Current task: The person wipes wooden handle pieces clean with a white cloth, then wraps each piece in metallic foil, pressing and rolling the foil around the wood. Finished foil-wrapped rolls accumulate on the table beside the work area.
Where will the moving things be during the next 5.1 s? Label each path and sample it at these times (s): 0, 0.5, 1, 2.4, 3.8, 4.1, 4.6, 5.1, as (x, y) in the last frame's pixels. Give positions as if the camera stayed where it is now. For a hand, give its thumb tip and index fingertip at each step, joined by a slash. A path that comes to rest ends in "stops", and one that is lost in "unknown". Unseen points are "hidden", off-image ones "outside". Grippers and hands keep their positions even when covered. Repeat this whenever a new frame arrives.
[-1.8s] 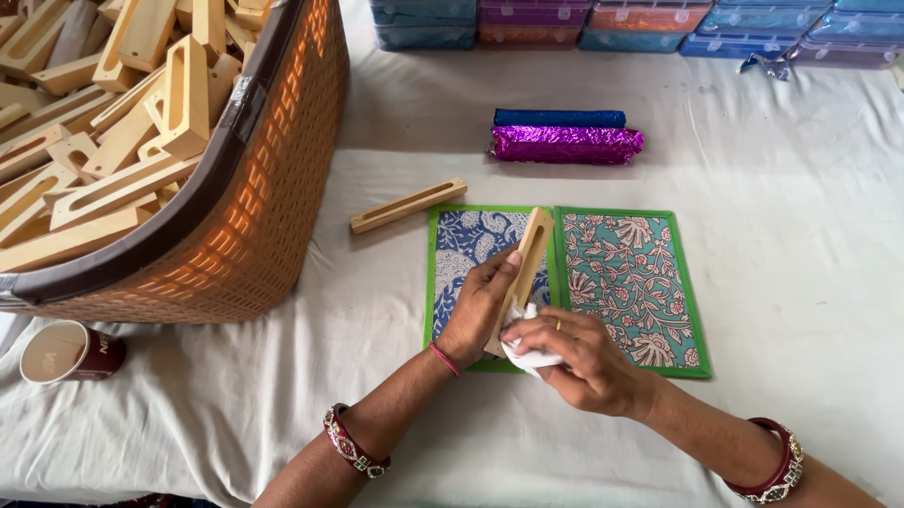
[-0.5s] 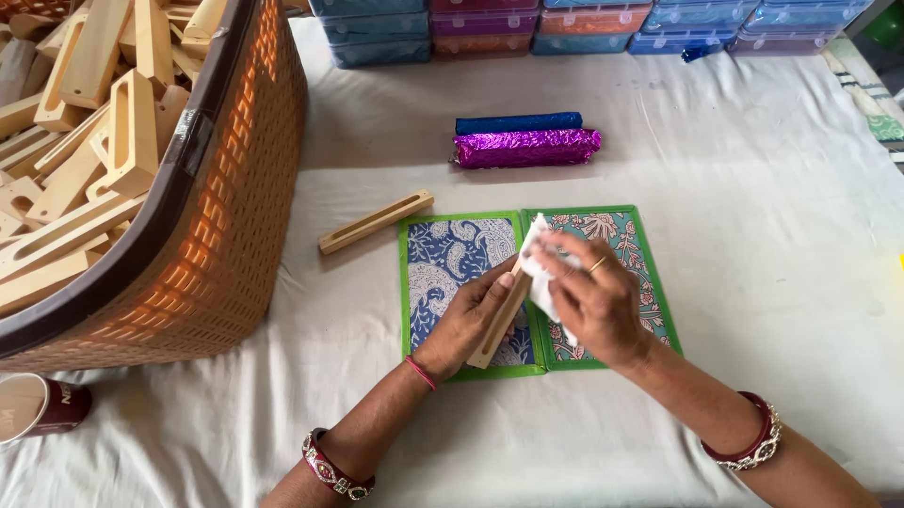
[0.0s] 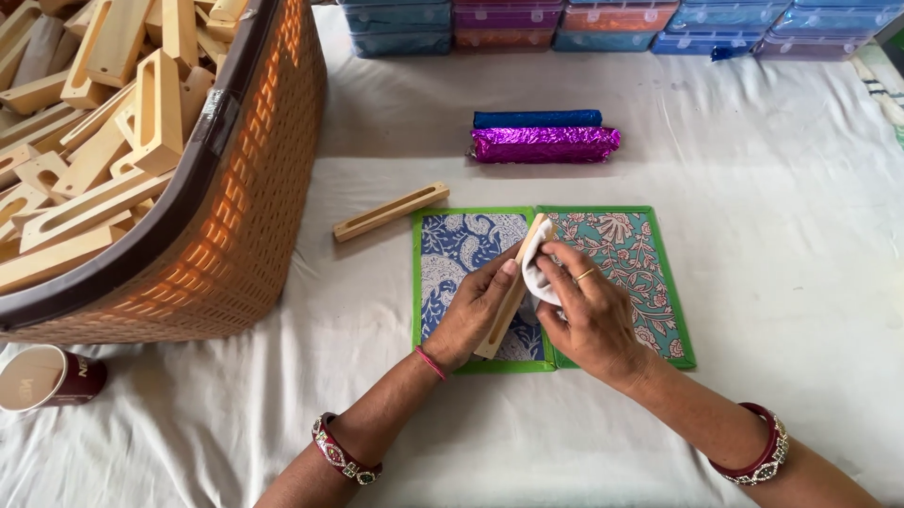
slotted wooden handle piece: (511, 289) (498, 267) (494, 269) (490, 277) (473, 273) (489, 274) (519, 311) (492, 276)
white cloth: (538, 268) (508, 324) (514, 318) (494, 294) (492, 345) (504, 311) (560, 312) (566, 297)
left hand: (514, 264)/(528, 243) (487, 247)/(502, 229) (476, 242)/(503, 237) (479, 255)/(511, 264) (466, 241)/(495, 263) (478, 246)/(505, 264) (539, 296)/(539, 289) (492, 251)/(514, 258)
right hand: (544, 298)/(542, 257) (515, 359)/(496, 347) (549, 319)/(521, 311) (518, 331)/(493, 300) (512, 381)/(506, 379) (519, 343)/(488, 336) (558, 265)/(559, 232) (572, 248)/(578, 236)

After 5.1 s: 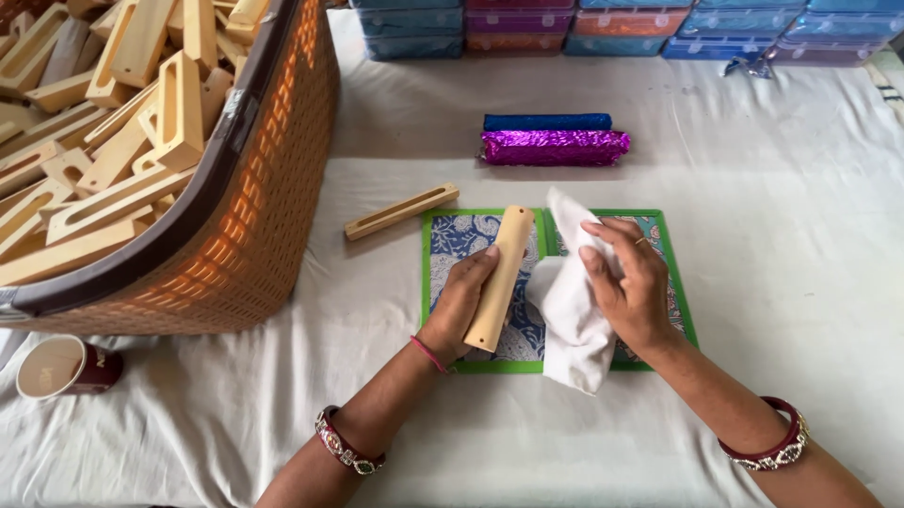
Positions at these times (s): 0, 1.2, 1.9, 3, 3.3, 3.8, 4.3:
slotted wooden handle piece: (500, 278) (506, 288) (507, 298) (504, 275) (496, 271) (507, 283) (526, 300)
white cloth: (573, 299) (506, 311) (551, 304) (533, 301) (509, 304) (524, 297) (570, 304)
left hand: (501, 253)/(522, 260) (476, 243)/(517, 243) (506, 261)/(530, 279) (498, 257)/(514, 258) (478, 244)/(505, 259) (482, 250)/(528, 264) (533, 283)/(539, 276)
right hand: (579, 250)/(585, 239) (520, 345)/(495, 321) (568, 284)/(550, 252) (526, 343)/(505, 336) (516, 344)/(483, 337) (519, 338)/(497, 325) (591, 267)/(571, 237)

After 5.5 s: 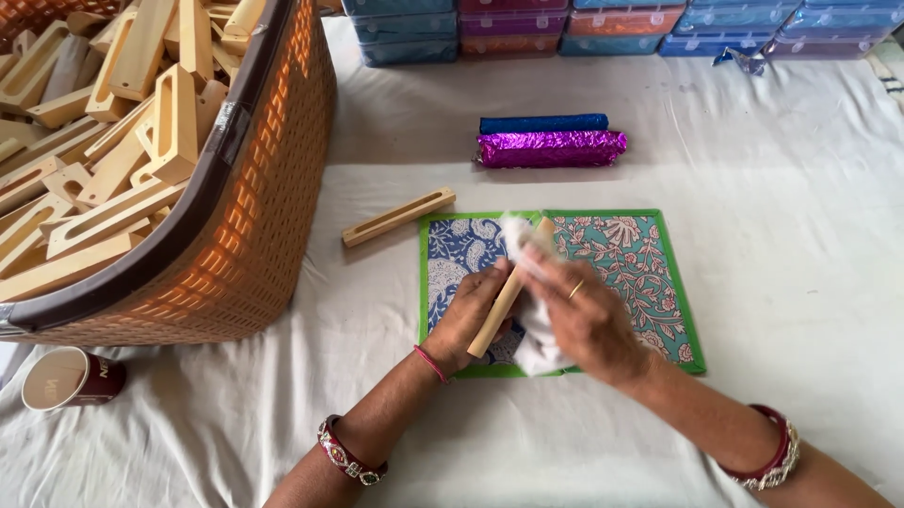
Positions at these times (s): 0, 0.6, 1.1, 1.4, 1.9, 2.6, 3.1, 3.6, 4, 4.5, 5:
slotted wooden handle piece: (508, 291) (520, 305) (506, 293) (505, 288) (479, 279) (517, 307) (508, 317) (507, 311) (505, 305) (502, 311) (490, 292)
white cloth: (537, 303) (559, 315) (558, 302) (529, 304) (526, 311) (557, 308) (561, 306) (541, 319) (535, 310) (542, 310) (527, 320)
left hand: (500, 264)/(523, 277) (529, 282)/(533, 324) (503, 258)/(524, 301) (490, 250)/(520, 286) (469, 244)/(489, 248) (535, 293)/(544, 262) (526, 279)/(539, 266) (510, 266)/(526, 265) (512, 267)/(520, 259) (516, 269)/(526, 258) (488, 247)/(509, 259)
right hand: (536, 299)/(516, 275) (574, 282)/(556, 234) (570, 277)/(567, 235) (539, 307)/(509, 281) (509, 370)/(495, 364) (573, 279)/(552, 242) (562, 276)/(571, 240) (550, 300)/(538, 292) (515, 358)/(509, 360) (535, 321)/(522, 318) (536, 356)/(515, 359)

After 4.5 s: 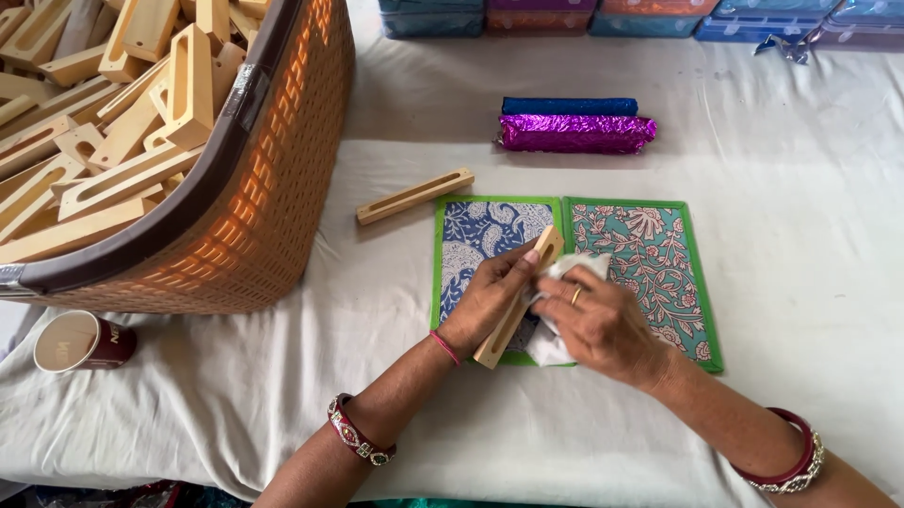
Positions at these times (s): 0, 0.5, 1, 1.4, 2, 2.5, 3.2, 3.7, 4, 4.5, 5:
slotted wooden handle piece: (518, 298) (507, 277) (519, 264) (528, 277) (542, 295) (524, 274) (527, 270) (537, 286) (538, 283) (556, 260) (546, 278)
slotted wooden handle piece: (414, 195) (414, 195) (414, 195) (414, 195) (414, 195) (414, 195) (414, 195) (414, 195) (424, 200) (570, 270) (670, 213)
white cloth: (562, 299) (547, 308) (530, 303) (579, 277) (580, 294) (550, 301) (782, 311) (863, 287) stops
left hand: (536, 256)/(545, 244) (508, 231)/(528, 245) (505, 234)/(532, 249) (521, 246)/(544, 257) (546, 271)/(555, 258) (518, 246)/(528, 242) (525, 259)/(517, 225) (447, 224)/(437, 189) (414, 220)/(399, 203) (531, 275)/(531, 260) (526, 321)/(505, 270)
right hand: (553, 310)/(540, 305) (553, 346)/(531, 348) (529, 349)/(491, 351) (599, 255)/(576, 231) (593, 265)/(590, 212) (538, 318)/(547, 258) (792, 239)/(791, 205) (565, 309)/(553, 259) (587, 283)/(581, 238) (618, 274)/(622, 218) (688, 231)/(696, 211)

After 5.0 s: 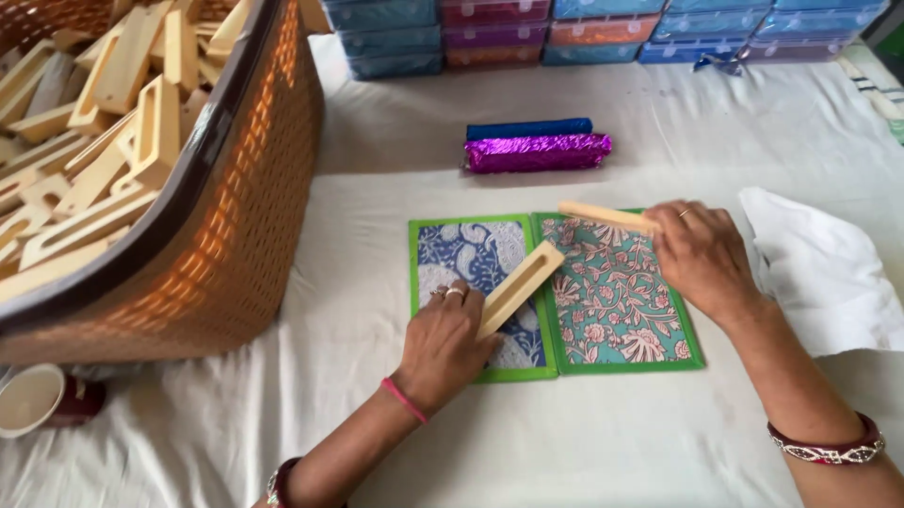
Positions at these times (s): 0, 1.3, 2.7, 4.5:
slotted wooden handle piece: (621, 220) (518, 298) (520, 296) (542, 237)
left hand: (500, 339)/(474, 291) (469, 306)/(471, 231) (474, 315)/(484, 264) (472, 289)/(476, 253)
right hand: (641, 236)/(646, 216) (546, 322)/(535, 286) (563, 331)/(548, 274) (639, 210)/(634, 188)

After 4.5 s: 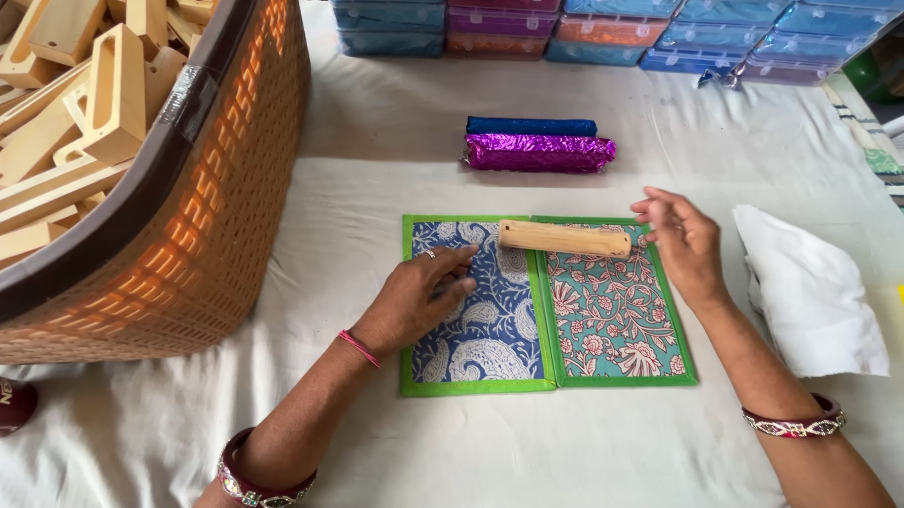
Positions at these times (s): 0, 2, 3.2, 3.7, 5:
magenta and silver foil sheet: hidden outside (508, 307) (490, 307) (496, 308)
left hand: (471, 286)/(477, 249) outside (478, 349)/(466, 286) (432, 300)/(437, 300) (359, 256)/(360, 246)
right hand: (645, 217)/(640, 195) (492, 376)/(491, 354) (538, 295)/(527, 293) (540, 302)/(534, 279) (565, 273)/(561, 263)

